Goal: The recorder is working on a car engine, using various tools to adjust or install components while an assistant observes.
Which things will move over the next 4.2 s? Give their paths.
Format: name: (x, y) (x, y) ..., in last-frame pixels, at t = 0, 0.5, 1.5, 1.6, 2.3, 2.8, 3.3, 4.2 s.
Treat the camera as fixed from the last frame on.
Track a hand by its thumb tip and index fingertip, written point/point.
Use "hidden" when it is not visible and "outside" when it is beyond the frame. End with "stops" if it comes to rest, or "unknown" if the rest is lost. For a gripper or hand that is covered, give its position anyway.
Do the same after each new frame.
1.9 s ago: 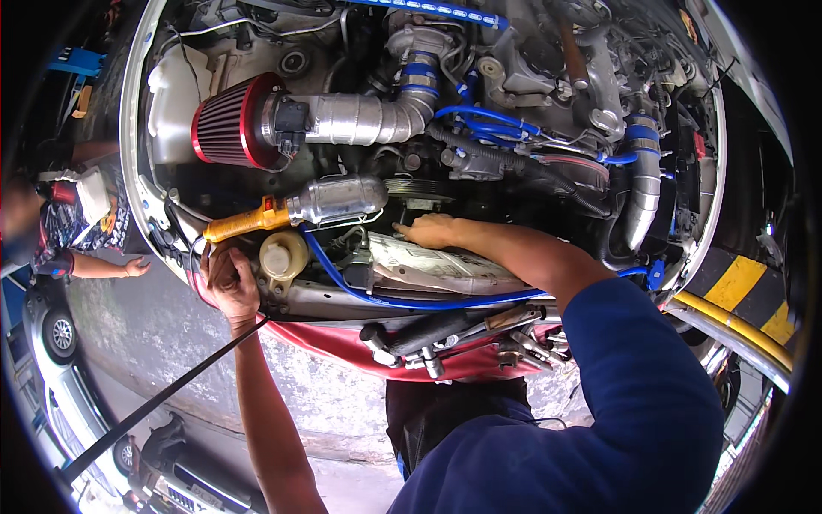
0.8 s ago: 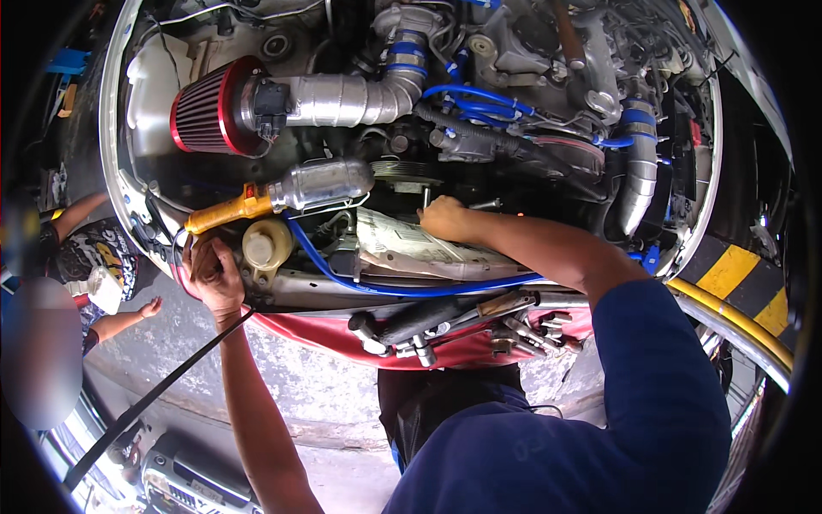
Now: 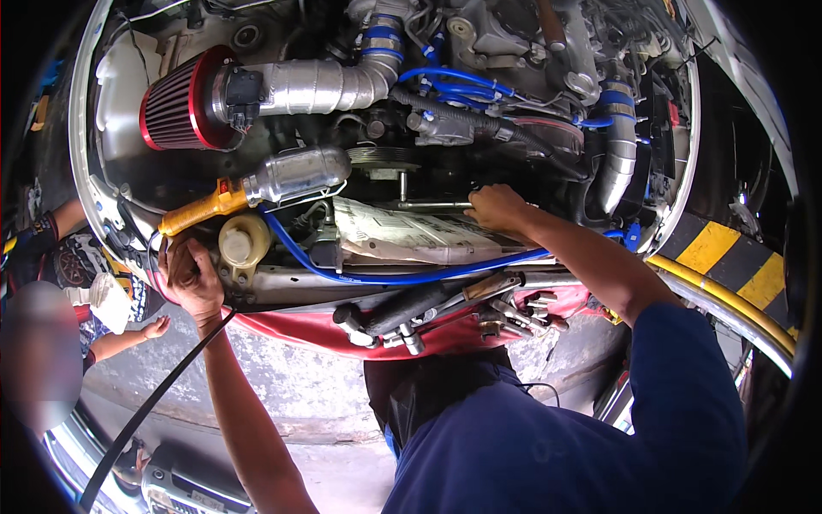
chrome ratchet wrench with socket: (450, 206) (450, 206) (436, 199) (438, 199) (407, 197) (408, 200) (414, 205) (409, 200)
right hand: (467, 214)/(479, 210) (481, 215)/(480, 212) (407, 212)/(406, 199) (405, 207)/(415, 205) (367, 207)/(356, 198) (385, 208)/(370, 187) (437, 209)/(444, 206) (416, 206)/(420, 199)

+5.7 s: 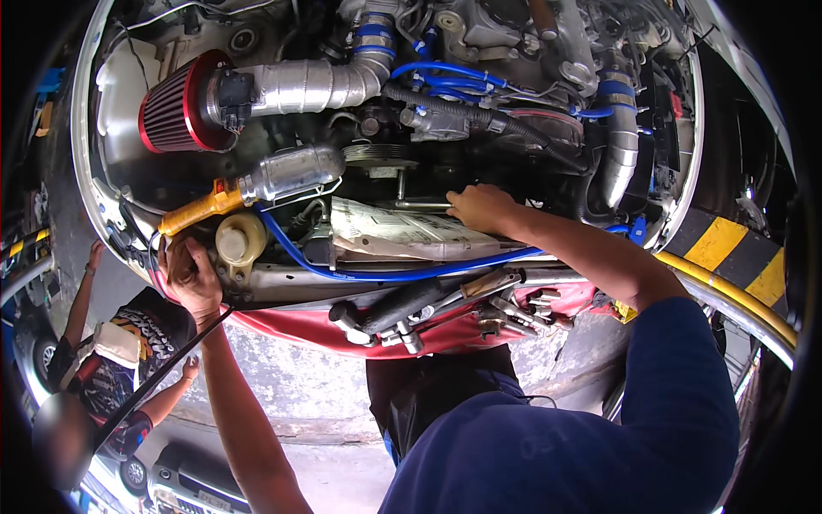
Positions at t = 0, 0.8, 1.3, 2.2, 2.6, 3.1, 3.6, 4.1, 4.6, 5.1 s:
chrome ratchet wrench with socket: (444, 206) (453, 208) (454, 200) (509, 218) (546, 336) (523, 316) stops
left hand: (191, 240)/(193, 237) (190, 242)/(192, 234) (190, 244)/(199, 242) (296, 392)/(292, 367) (529, 346)/(538, 307) (494, 333)/(478, 325) (370, 321)/(355, 305) (353, 282)/(333, 272) (331, 278)/(304, 279) (336, 323)/(317, 319)
right hand: (451, 209)/(458, 206) (479, 209)/(480, 208) (479, 211)/(478, 210) (540, 249)/(537, 232) (575, 368)/(566, 365) (546, 346)/(541, 344) (568, 291)/(574, 278) (555, 287)/(563, 276) (553, 296)/(566, 279) (597, 281)/(616, 267)

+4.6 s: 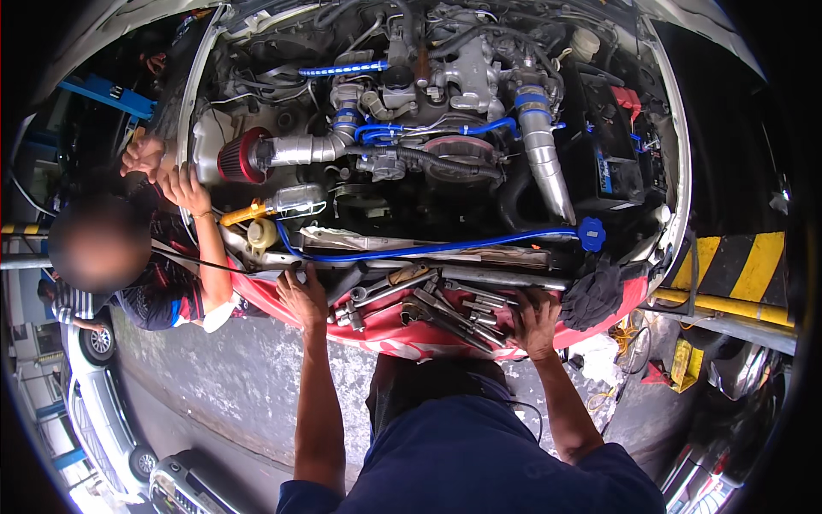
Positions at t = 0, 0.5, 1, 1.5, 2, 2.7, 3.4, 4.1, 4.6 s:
left hand: (310, 266)/(295, 265) (306, 295)/(297, 292) (304, 291)/(296, 287) (282, 240)/(276, 242) (276, 238)/(268, 235) (272, 224)/(262, 219) (275, 233)/(268, 225) (288, 321)/(298, 319) (302, 345)/(311, 345)
right hand: (511, 313)/(520, 292) (553, 293)/(573, 276) (602, 273)/(609, 264) (602, 273)/(609, 265) (601, 279)/(608, 270) (583, 315)/(600, 314) (493, 417)/(494, 413) (429, 463)/(415, 461) (441, 476)/(434, 474)

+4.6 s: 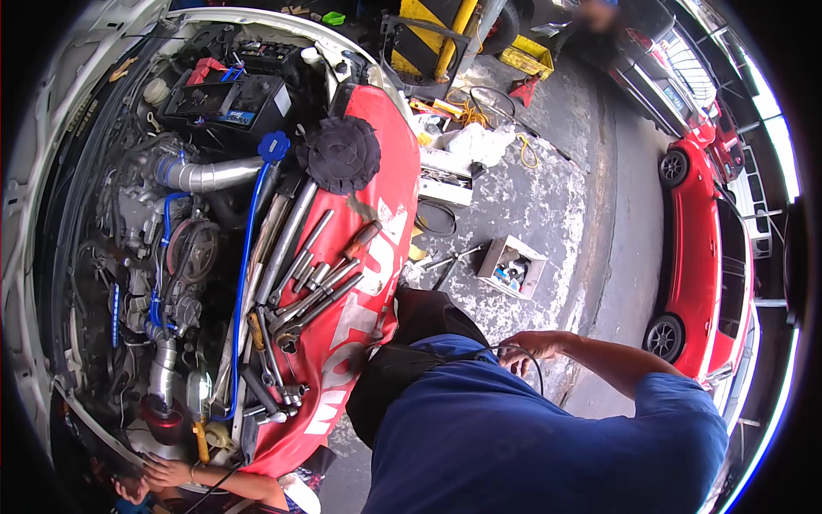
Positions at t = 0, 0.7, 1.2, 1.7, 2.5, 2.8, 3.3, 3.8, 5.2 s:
left hand: (327, 445)/(338, 435) (360, 441)/(377, 431) (337, 465)/(347, 446) (197, 384)/(189, 355) (286, 425)/(288, 422) (239, 388)/(258, 387) (228, 304)/(229, 307) (265, 395)/(283, 383) (396, 403)/(405, 397)
right hand: (498, 360)/(499, 363) (504, 330)/(507, 344) (468, 193)/(458, 199) (215, 267)/(187, 231) (319, 117)/(321, 105) (333, 113)/(336, 102) (329, 111)/(329, 94) (331, 104)/(332, 87) (321, 103)/(319, 85)

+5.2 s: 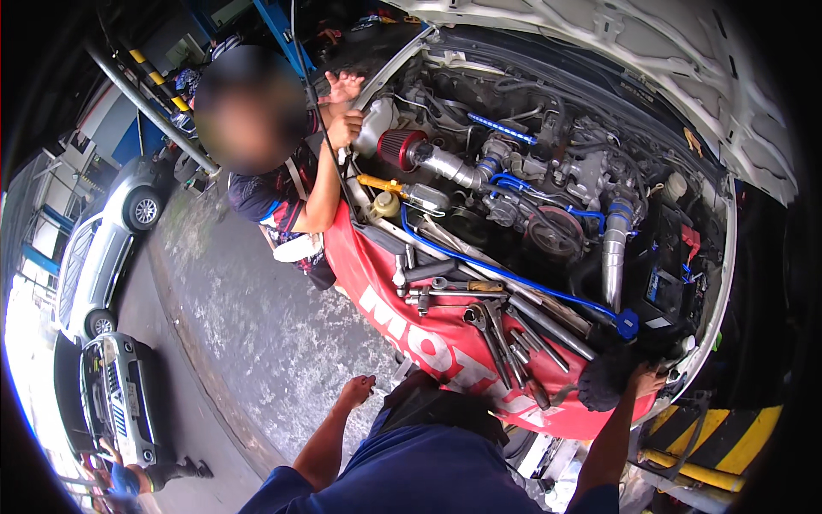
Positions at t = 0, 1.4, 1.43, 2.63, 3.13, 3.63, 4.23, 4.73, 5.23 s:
left hand: (375, 376)/(375, 384) (355, 338)/(356, 333) (353, 337)/(354, 331) (323, 348)/(330, 349) (340, 345)/(347, 342) (366, 334)/(369, 328) (378, 328)/(373, 323) (366, 303)/(358, 305) (418, 252)/(419, 248)
right hand: (649, 361)/(663, 359) (479, 453)/(484, 459) (488, 454)/(493, 462) (580, 409)/(579, 414) (586, 454)/(588, 456) (596, 455)/(596, 460) (597, 455)/(595, 455) (592, 440)/(591, 440) (646, 382)/(654, 408)

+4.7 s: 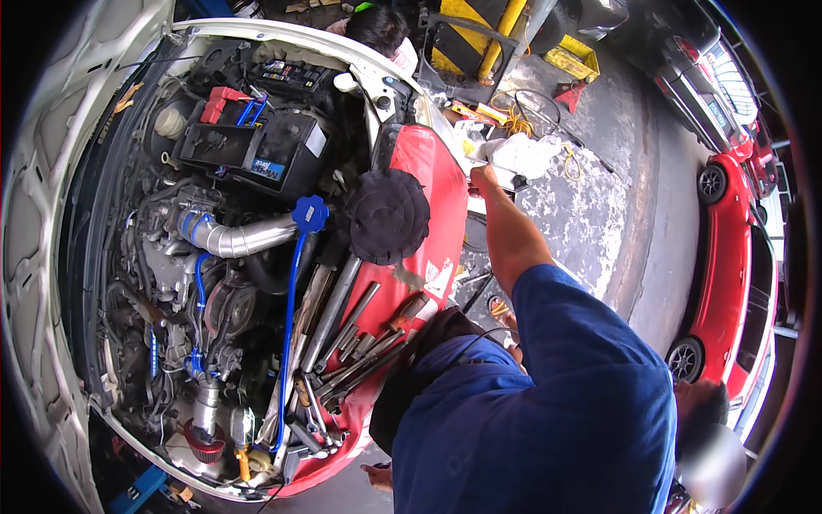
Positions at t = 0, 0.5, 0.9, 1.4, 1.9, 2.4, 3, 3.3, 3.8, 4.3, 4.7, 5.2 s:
left hand: (357, 460)/(361, 462) (295, 444)/(290, 438) (238, 397)/(236, 393) (181, 398)/(149, 384) (195, 455)/(172, 443) (198, 506)/(182, 483) (302, 413)/(292, 407) (318, 421)/(311, 415) (340, 424)/(335, 415) (357, 408)/(352, 404) (358, 413)/(352, 410) (366, 448)/(360, 446)
right hand: (473, 171)/(474, 170) (397, 131)/(432, 108) (396, 132)/(434, 104) (392, 138)/(430, 110) (392, 129)/(437, 101) (389, 127)/(435, 99) (378, 141)/(423, 111) (377, 140)/(425, 112) (372, 143)/(417, 114) (467, 98)/(502, 101) (517, 115)/(515, 115) (391, 138)/(416, 109)

